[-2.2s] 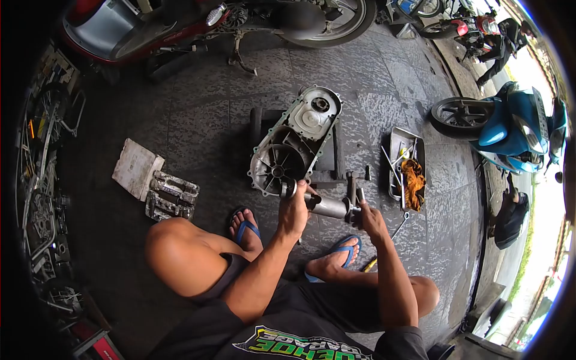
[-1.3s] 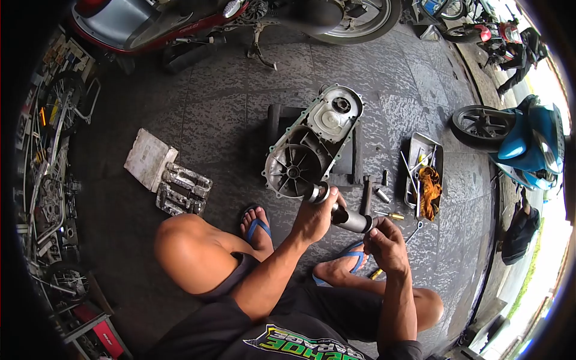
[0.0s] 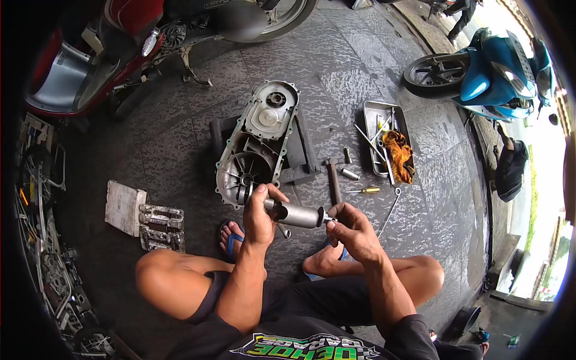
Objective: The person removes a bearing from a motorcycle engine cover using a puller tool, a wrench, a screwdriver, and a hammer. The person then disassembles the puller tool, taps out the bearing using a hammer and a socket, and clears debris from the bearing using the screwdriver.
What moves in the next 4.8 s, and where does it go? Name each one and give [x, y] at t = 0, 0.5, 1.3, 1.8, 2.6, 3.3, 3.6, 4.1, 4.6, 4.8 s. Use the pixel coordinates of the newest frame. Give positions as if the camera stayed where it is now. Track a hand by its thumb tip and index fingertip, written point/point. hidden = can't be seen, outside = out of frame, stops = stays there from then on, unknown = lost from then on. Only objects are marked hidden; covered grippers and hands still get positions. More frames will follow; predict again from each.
silver puller sleeve with threaded rod: [299, 215] [300, 215] [309, 225] [354, 204] [378, 206] [375, 208] [354, 223] [336, 218] [199, 205] [145, 189]
steel puller collet: [250, 195] [255, 194] [274, 199] [299, 218] [310, 219] [310, 225] [312, 237] stops
shiny metal puller ring: [246, 193] [248, 194] [267, 197] hidden hidden [315, 223] [309, 201] [321, 204] [156, 192] [121, 184]
left hand: [262, 184]/[282, 203] [261, 186]/[283, 203] [279, 193]/[295, 208] [307, 217]/[299, 225] [322, 220]/[306, 216] [317, 214]/[321, 224] [301, 193]/[319, 197] [312, 199]/[327, 193] [139, 195]/[164, 171] [110, 180]/[125, 171]
right hand: [330, 218]/[328, 221] [329, 220]/[329, 219] [303, 245]/[312, 217] [348, 219]/[360, 216] [372, 219]/[379, 216] [376, 222]/[381, 217] [358, 234]/[369, 234] [336, 233]/[349, 225] [181, 230]/[197, 201] [136, 211]/[149, 193]

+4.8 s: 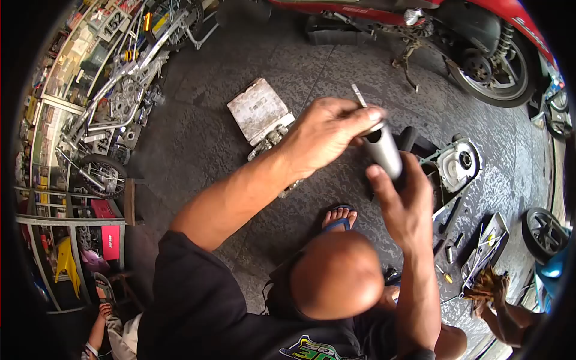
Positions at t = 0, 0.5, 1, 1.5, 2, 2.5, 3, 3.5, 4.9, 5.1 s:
silver puller sleeve with threaded rod: [383, 151] [298, 150] stops
steel puller collet: [392, 274] [392, 274] [392, 274] [392, 274] [392, 274] [392, 274] [392, 274] [392, 274] [395, 254] [399, 255]
left hand: [376, 113]/[384, 118] [291, 135]/[291, 140] [281, 130]/[275, 131] [302, 163]/[297, 156] [261, 157]/[257, 150] [276, 178]/[273, 174] [275, 177]/[273, 173] [331, 205]/[329, 203] [404, 265]/[416, 247] [405, 268]/[416, 252]
right hand: [374, 167]/[387, 160] [297, 160]/[310, 159] [297, 158]/[306, 150] [325, 208]/[329, 200] [352, 221]/[355, 214] [357, 229]/[360, 224] [369, 243]/[372, 239] [394, 282]/[406, 281] [397, 260]/[402, 251] [405, 266]/[411, 255]

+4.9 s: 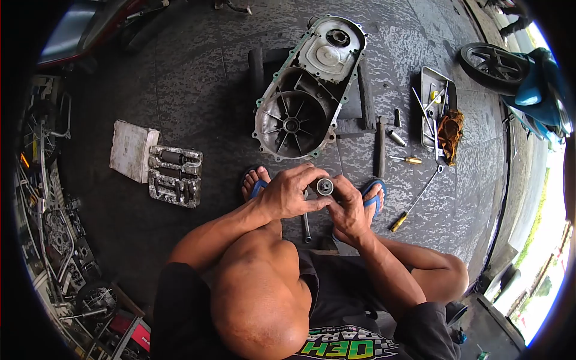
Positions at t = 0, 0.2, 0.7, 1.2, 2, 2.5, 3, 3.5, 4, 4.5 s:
steel puller collet: [322, 188] [321, 188] [344, 169] [378, 158] [380, 153] hidden hidden hidden hidden hidden
small round bearing: [325, 186] [328, 188] [387, 181] [406, 158] [401, 141] [399, 142] hidden hidden hidden hidden
deep steel socket: [396, 138] [396, 138] [396, 138] [396, 138] [417, 145] [413, 142] [404, 147] [404, 146] [404, 148] [399, 147]
ball-peen hammer: [381, 148] [381, 148] [381, 148] [381, 148] [381, 148] [381, 148] [381, 148] [393, 159] [430, 172] [453, 161]
left hand: [330, 201]/[328, 173] [332, 205]/[331, 180] [382, 197]/[391, 171] [409, 167]/[408, 154] [403, 148]/[401, 136] [399, 149]/[401, 136] [406, 151]/[408, 135] [409, 149]/[407, 136] [409, 151]/[406, 138] [405, 154]/[401, 139]
right hand: [324, 196]/[322, 184] [332, 201]/[331, 185] [462, 194]/[463, 186] [397, 184]/[402, 178] [418, 147]/[422, 143] [414, 147]/[420, 139] [418, 147]/[425, 140] [383, 171]/[390, 167] [422, 196]/[422, 192] [439, 179]/[440, 178]

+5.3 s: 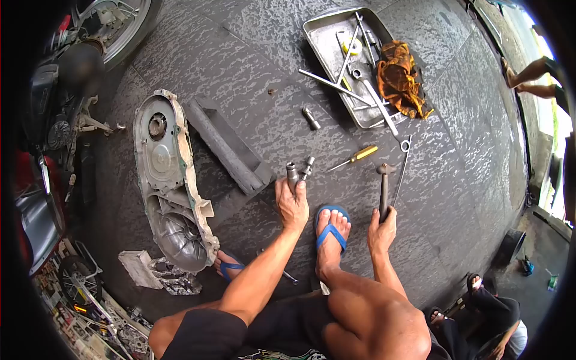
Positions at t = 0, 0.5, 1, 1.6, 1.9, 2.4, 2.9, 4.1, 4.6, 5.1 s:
steel puller collet: [307, 169] [300, 199] [323, 186] [323, 172] [322, 167] [317, 164] [309, 158] [311, 204] [310, 208] [309, 209]
small round bearing: [311, 161] [308, 194] [325, 183] [325, 169] [324, 164] [319, 161] [310, 154] stops
deep steel socket: [292, 173] [312, 156] [322, 163] [336, 172] [343, 177] [341, 176] hidden [356, 160] [378, 35] hidden
left hand: [305, 181]/[298, 178] [302, 207]/[287, 193] [339, 192]/[325, 174] [333, 179]/[324, 162] [331, 172]/[321, 154] [330, 166]/[319, 158] [320, 158]/[306, 159] [310, 196]/[304, 193] [298, 205]/[296, 202] [308, 216]/[301, 204]
right hand: [377, 210]/[388, 205] [322, 167]/[310, 158] [329, 196]/[325, 181] [332, 177]/[330, 162] [340, 182]/[340, 170] [337, 182]/[341, 166] [316, 162]/[315, 145] [351, 164]/[353, 152] [378, 36]/[380, 29] [359, 192]/[359, 186]

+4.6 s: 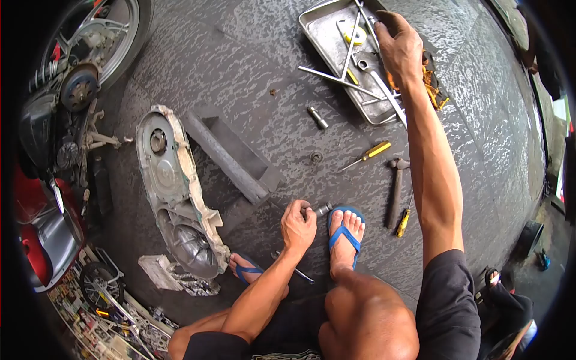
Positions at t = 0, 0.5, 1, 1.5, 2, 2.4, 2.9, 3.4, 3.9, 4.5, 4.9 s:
larger deep steel socket: hidden [375, 189] [323, 204] [324, 167] [316, 166] [348, 177] [331, 172] [321, 168] [314, 168] stops
ball-peen hammer: [396, 191] [396, 191] [396, 191] [396, 191] [396, 191] [396, 191] [396, 191] [396, 191] [399, 186] [400, 185] [354, 192]
left hand: [309, 209]/[307, 206] [320, 219]/[313, 207] [329, 205]/[319, 195] [315, 168]/[307, 147] [318, 162]/[312, 146] [324, 163]/[313, 144] [323, 170]/[312, 144] [326, 166]/[319, 149] [324, 166]/[317, 150] [319, 166]/[311, 150] [321, 169]/[311, 151]
right hand: [379, 22]/[381, 14] [372, 193]/[372, 187] [330, 206]/[328, 188] [317, 174]/[320, 153] [316, 174]/[316, 153] [343, 184]/[352, 174] [330, 181]/[339, 168] [318, 175]/[328, 160] [386, 196]/[406, 183] [395, 191]/[404, 183] [357, 220]/[366, 202]

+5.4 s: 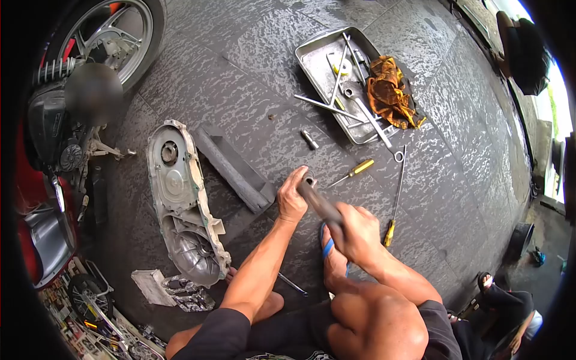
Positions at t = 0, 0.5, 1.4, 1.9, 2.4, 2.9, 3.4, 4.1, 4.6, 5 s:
larger deep steel socket: [309, 182] [294, 176] [294, 171] [295, 177] [305, 181] [307, 182] [308, 183] [302, 179] stops
ball-peen hammer: [322, 205] [368, 192] [354, 192] [356, 182] [356, 182] [356, 175] [341, 203] [345, 190] [362, 197] [344, 206]
right hand: [330, 222]/[336, 208] [367, 201]/[372, 197] [355, 204]/[362, 196] [315, 185]/[315, 169] [314, 185]/[315, 172] [364, 186]/[374, 175] [350, 227]/[354, 213] [351, 215]/[358, 208] [367, 215]/[369, 213] [355, 229]/[358, 217]

